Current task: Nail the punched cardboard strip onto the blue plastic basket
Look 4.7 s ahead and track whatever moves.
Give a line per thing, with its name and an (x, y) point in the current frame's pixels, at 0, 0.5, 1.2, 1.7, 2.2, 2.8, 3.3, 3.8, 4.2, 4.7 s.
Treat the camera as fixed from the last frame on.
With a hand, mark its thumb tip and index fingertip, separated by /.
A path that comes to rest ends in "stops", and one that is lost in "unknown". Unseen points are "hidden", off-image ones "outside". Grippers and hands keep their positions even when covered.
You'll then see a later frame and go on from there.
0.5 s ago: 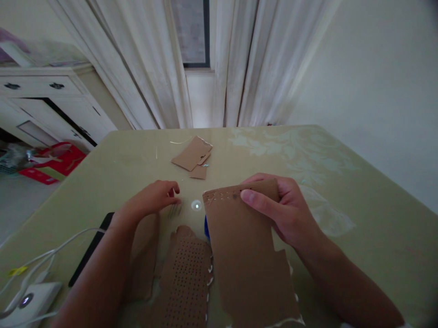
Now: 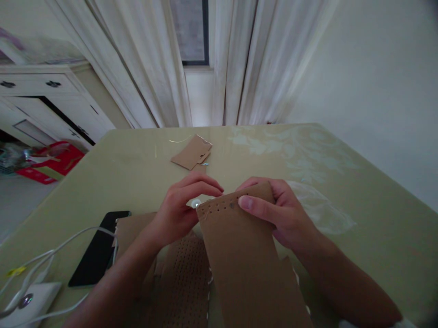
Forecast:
punched cardboard strip: (248, 259) (246, 265) (248, 263) (252, 292) (258, 262) (264, 272) (255, 265) (246, 278) (246, 265) (246, 257)
small metal nail: hidden hidden (225, 210) (191, 193) (167, 182) (165, 194) hidden hidden hidden hidden
small metal nail: hidden hidden hidden hidden hidden hidden hidden hidden (230, 207) (195, 202)
left hand: (220, 202)/(222, 201) (224, 206)/(223, 207) (210, 205)/(216, 198) (213, 266)/(225, 268) (170, 178)/(172, 172) (165, 202)/(166, 202) (207, 194)/(209, 186) (230, 217)/(229, 212) (203, 190)/(212, 183) (188, 201)/(191, 190)
right hand: (238, 200)/(236, 203) (238, 210)/(234, 210) (230, 203)/(230, 207) (236, 240)/(230, 235) (248, 196)/(246, 201) (259, 197)/(255, 204) (251, 204)/(250, 203) (235, 214)/(237, 212) (231, 202)/(233, 201) (233, 199)/(235, 199)

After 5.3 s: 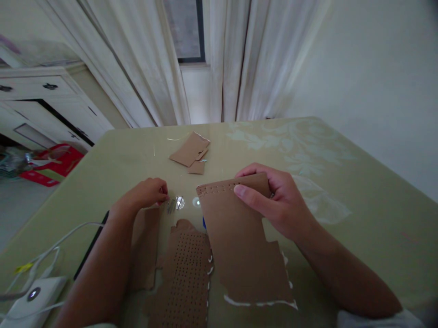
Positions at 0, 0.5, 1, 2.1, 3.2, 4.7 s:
punched cardboard strip: (244, 241) (228, 259) (235, 272) (239, 258) (243, 248) (225, 267)
small metal nail: hidden hidden hidden (204, 255) (161, 191) hidden
left hand: (164, 197)/(163, 199) (221, 208)/(220, 203) (222, 209)/(220, 208) (194, 251)/(198, 251) (163, 198)/(163, 196) (224, 213)/(222, 210)
right hand: (233, 189)/(236, 190) (229, 201)/(232, 203) (228, 217)/(233, 217) (224, 205)/(227, 206) (237, 190)/(241, 196) (229, 208)/(227, 207)

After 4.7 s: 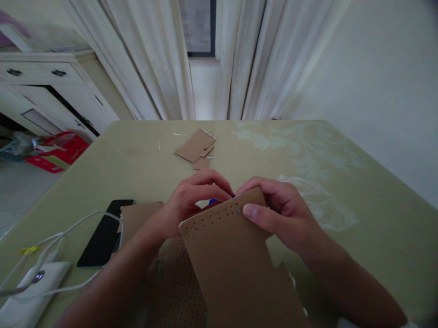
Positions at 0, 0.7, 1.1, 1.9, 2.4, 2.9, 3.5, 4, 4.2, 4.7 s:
punched cardboard strip: (236, 268) (239, 269) (242, 259) (259, 233) (249, 243) (247, 247) stops
small metal nail: hidden hidden (235, 204) (196, 183) (187, 186) (198, 187) (214, 195) stops
left hand: (234, 212)/(231, 209) (235, 213)/(233, 211) (210, 180)/(218, 176) (203, 179)/(202, 177) (190, 180)/(190, 183) (197, 182)/(200, 184) (214, 192)/(214, 195) (213, 192)/(214, 196) (212, 190)/(213, 195) (211, 189)/(213, 194)
right hand: (242, 208)/(238, 207) (239, 211)/(235, 208) (237, 200)/(235, 201) (246, 178)/(248, 170) (232, 192)/(235, 190) (231, 194)/(237, 193) (232, 195)/(239, 195) stops

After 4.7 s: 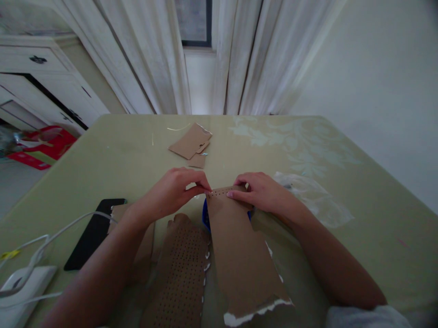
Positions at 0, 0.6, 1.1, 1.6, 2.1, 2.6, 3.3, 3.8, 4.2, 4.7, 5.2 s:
wooden-handled hammer: (283, 225) (283, 225) (283, 225) (283, 225) (283, 225) (283, 225) (307, 232) hidden hidden hidden hidden
left hand: (206, 187)/(208, 193) (206, 186)/(208, 192) (205, 186)/(208, 191) (207, 188)/(206, 193) (209, 190)/(207, 195) (208, 191)/(208, 195) (212, 191)/(215, 191) (212, 194)/(215, 196) stops
right hand: (228, 193)/(236, 193) (228, 193)/(236, 193) (228, 192)/(236, 192) (228, 193)/(235, 192) (230, 190)/(236, 187) (261, 199)/(263, 198) (279, 207)/(275, 204) (255, 188)/(251, 190) (230, 187)/(235, 195) (229, 186)/(236, 195) (229, 184)/(236, 194)

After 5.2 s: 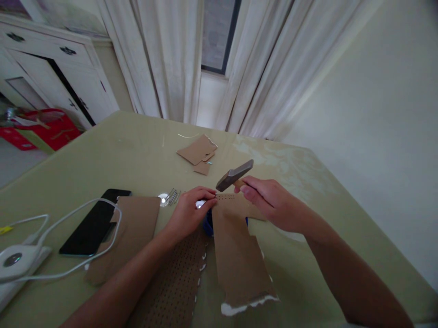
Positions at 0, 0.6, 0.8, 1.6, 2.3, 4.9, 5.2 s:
wooden-handled hammer: (261, 195) (251, 203) (254, 195) (251, 207) (249, 204) hidden (296, 190)
left hand: (215, 199)/(217, 203) (217, 207)/(218, 201) (220, 213)/(217, 198) (219, 213)/(219, 197) (218, 212)/(218, 198) (210, 189)/(207, 189) (209, 193)/(208, 194)
right hand: (238, 189)/(241, 200) (233, 197)/(237, 208) (235, 191)/(237, 202) (231, 201)/(232, 209) (230, 199)/(231, 206) unknown

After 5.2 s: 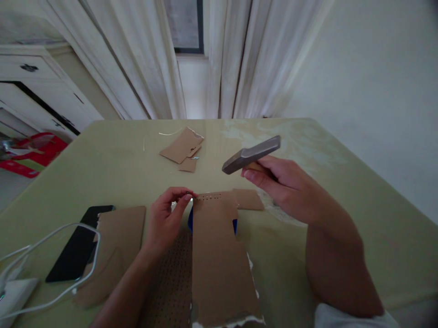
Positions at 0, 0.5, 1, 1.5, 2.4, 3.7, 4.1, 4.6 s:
wooden-handled hammer: (277, 179) (263, 191) (256, 198) stops
right hand: (245, 171)/(244, 178) (231, 186)/(232, 193) (225, 195)/(232, 199) stops

